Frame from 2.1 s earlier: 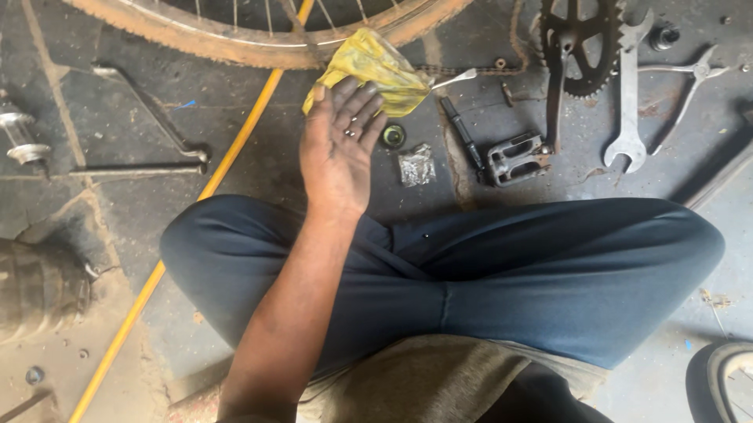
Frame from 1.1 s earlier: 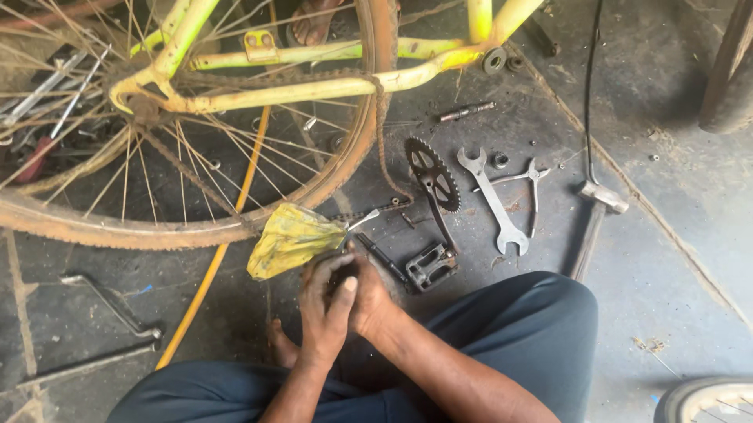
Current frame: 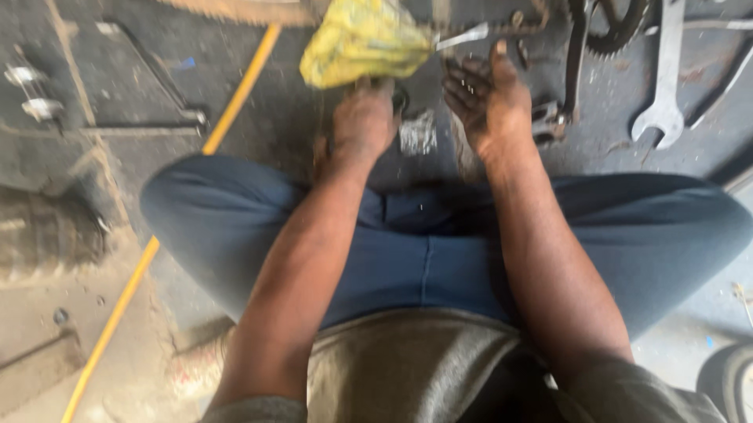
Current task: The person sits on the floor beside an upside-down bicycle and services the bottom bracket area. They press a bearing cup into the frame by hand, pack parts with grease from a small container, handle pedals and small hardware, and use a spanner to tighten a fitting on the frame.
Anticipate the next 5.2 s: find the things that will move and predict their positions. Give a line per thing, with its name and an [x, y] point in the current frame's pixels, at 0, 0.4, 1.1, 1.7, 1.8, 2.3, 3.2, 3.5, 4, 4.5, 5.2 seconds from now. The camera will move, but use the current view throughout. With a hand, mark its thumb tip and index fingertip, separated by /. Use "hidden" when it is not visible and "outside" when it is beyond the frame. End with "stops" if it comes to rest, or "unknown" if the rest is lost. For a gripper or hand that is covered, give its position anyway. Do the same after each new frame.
greased black bearing cup: [400, 101] [416, 84] [424, 88] [414, 88] [415, 81] [424, 85] [423, 50] [445, 91] [451, 116] [452, 109] [405, 76]
loose steel ball bearings: [468, 86] [446, 89] [442, 95] hidden hidden hidden hidden hidden hidden hidden hidden
left hand: [393, 117]/[386, 83] [422, 98]/[402, 62] [425, 112]/[416, 68] [423, 99]/[411, 69] [423, 96]/[409, 66] [428, 104]/[422, 69] [403, 57]/[398, 48] [430, 87]/[426, 81] [441, 101]/[441, 101] [445, 103]/[442, 96] [385, 68]/[395, 55]
right hand: [506, 48]/[467, 62] [515, 54]/[449, 58] [518, 68]/[445, 63] [486, 82]/[441, 54] [476, 70]/[445, 58] [440, 82]/[444, 77] [433, 209]/[425, 204] [476, 107]/[475, 97] [468, 97]/[463, 89] [462, 104]/[461, 95] [446, 119]/[446, 101]

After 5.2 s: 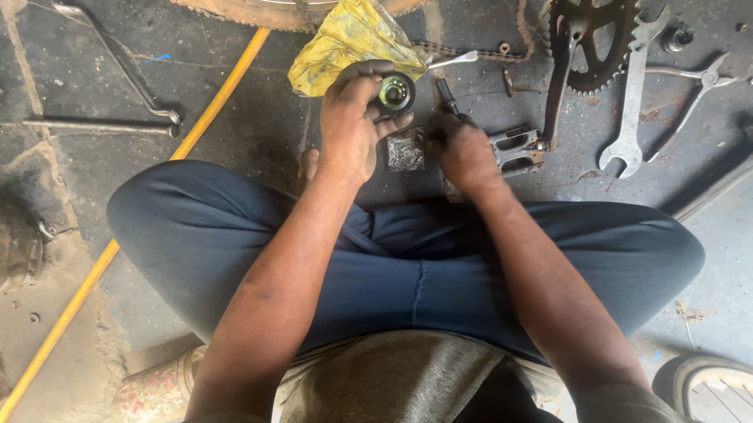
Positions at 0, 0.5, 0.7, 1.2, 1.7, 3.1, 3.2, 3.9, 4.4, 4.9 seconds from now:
greased black bearing cup: [394, 93] [391, 120] [391, 99] hidden hidden hidden hidden hidden hidden hidden
small clear packet of ball bearings: [406, 150] [414, 137] [425, 120] [429, 113] [431, 116] [429, 120] [430, 121] [424, 111] stops
left hand: [375, 83]/[386, 71] [390, 93]/[393, 87] [406, 96]/[390, 97] [421, 114]/[405, 104] [419, 116]/[408, 114] [416, 114]/[405, 109] [417, 114]/[405, 109] [412, 104]/[400, 109] stops
right hand: [428, 136]/[429, 119] [428, 135]/[433, 122] [447, 123]/[447, 108] [440, 127]/[436, 110] [429, 140]/[423, 115] [433, 134]/[425, 123] [430, 139]/[423, 123] [442, 127]/[431, 124] [433, 138]/[426, 122] [442, 127]/[430, 122]

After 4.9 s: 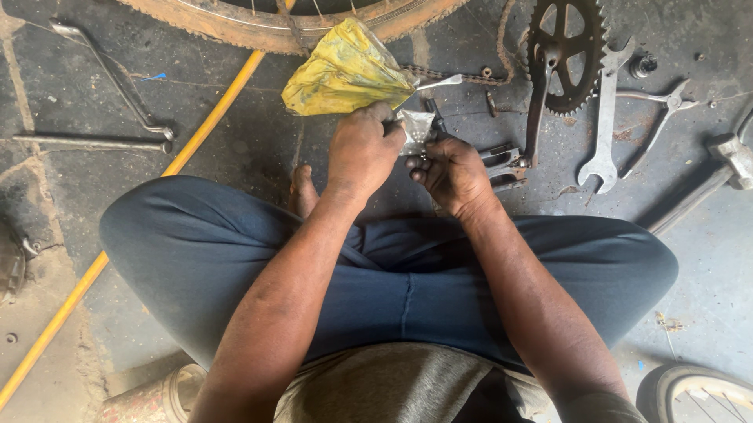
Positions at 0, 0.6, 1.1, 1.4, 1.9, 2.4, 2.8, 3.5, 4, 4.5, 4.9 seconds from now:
greased black bearing cup: hidden hidden hidden hidden hidden hidden hidden hidden [394, 118] [395, 127] [405, 137]
left hand: [402, 128]/[391, 125] [406, 133]/[396, 128] [407, 129]/[396, 129] [402, 128]/[393, 130] [407, 132]/[397, 129] [414, 136]/[405, 133] [405, 125]/[395, 129] [388, 125]/[374, 120] [384, 126]/[389, 89] [394, 130]/[398, 111] [407, 137]/[403, 130]
right hand: [430, 145]/[418, 140] [424, 150]/[418, 139] [424, 152]/[419, 138] [427, 144]/[422, 138] [425, 147]/[420, 136] [428, 152]/[421, 132] [426, 147]/[421, 135] [440, 137]/[434, 133] [447, 139]/[438, 127] [429, 145]/[420, 133] [426, 141]/[422, 139]

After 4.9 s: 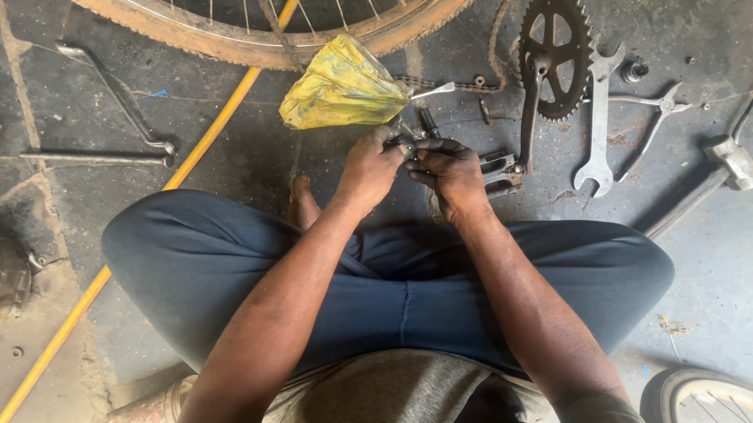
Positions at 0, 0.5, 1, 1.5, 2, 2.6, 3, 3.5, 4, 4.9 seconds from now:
greased black bearing cup: [401, 146] [395, 148] [397, 149] [401, 152] [402, 150] [398, 125] [406, 131] [437, 147] [417, 131] [411, 132]
left hand: [403, 146]/[400, 138] [405, 147]/[395, 147] [409, 147]/[402, 148] [412, 145]/[412, 152] [410, 144]/[410, 151] [386, 126]/[391, 125] [391, 131]/[397, 126] [426, 159]/[426, 144] [409, 142]/[411, 135] [394, 133]/[404, 130]
right hand: [422, 149]/[418, 147] [428, 156]/[420, 148] [421, 152]/[420, 148] [417, 151]/[420, 145] [416, 153]/[419, 145] [494, 107]/[452, 119] [561, 98]/[526, 120] [524, 118]/[457, 100] [463, 127]/[439, 125] [414, 156]/[418, 113]

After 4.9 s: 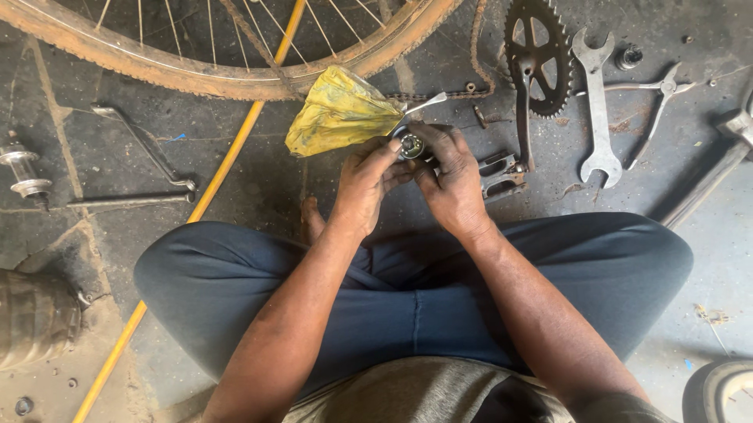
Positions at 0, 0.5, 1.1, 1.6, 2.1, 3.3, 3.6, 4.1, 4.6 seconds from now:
greased black bearing cup: [409, 145] [370, 122] [373, 139] [372, 166] hidden hidden hidden hidden hidden
small clear packet of ball bearings: [396, 148] [396, 148] [404, 153] [396, 166] [400, 144] [410, 151] [404, 164] [399, 165] [401, 171]
left hand: [393, 147]/[403, 143] [358, 121]/[368, 118] [358, 130]/[368, 119] [369, 127]/[373, 138] [398, 149]/[392, 151] [399, 157]/[393, 157] [398, 165]/[392, 161] [395, 156]/[389, 149] [397, 160]/[394, 152]
right hand: [415, 167]/[413, 126] [454, 140]/[452, 133] [414, 154]/[426, 153] [409, 163]/[416, 156] [431, 145]/[428, 140] [426, 162]/[416, 154] [427, 149]/[420, 141] [423, 155]/[417, 149] [416, 173]/[411, 160]

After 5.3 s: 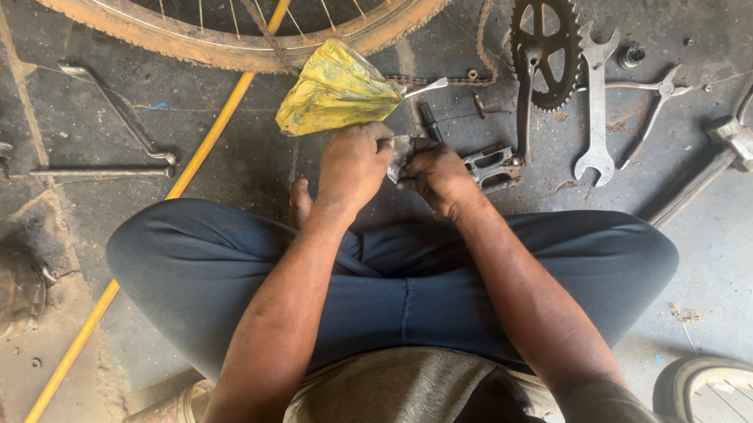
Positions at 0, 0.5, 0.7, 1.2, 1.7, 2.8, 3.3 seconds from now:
left hand: [390, 142]/[387, 138] [391, 143]/[388, 139] [389, 143]/[385, 139] [386, 137]/[382, 134] [386, 127]/[381, 130] [391, 149]/[395, 122] [383, 141]/[381, 118]
right hand: [406, 161]/[400, 152] [408, 161]/[401, 152] [406, 161]/[399, 155] [411, 155]/[406, 144] [422, 147]/[417, 142] [475, 120]/[419, 118] [436, 132]/[415, 116]

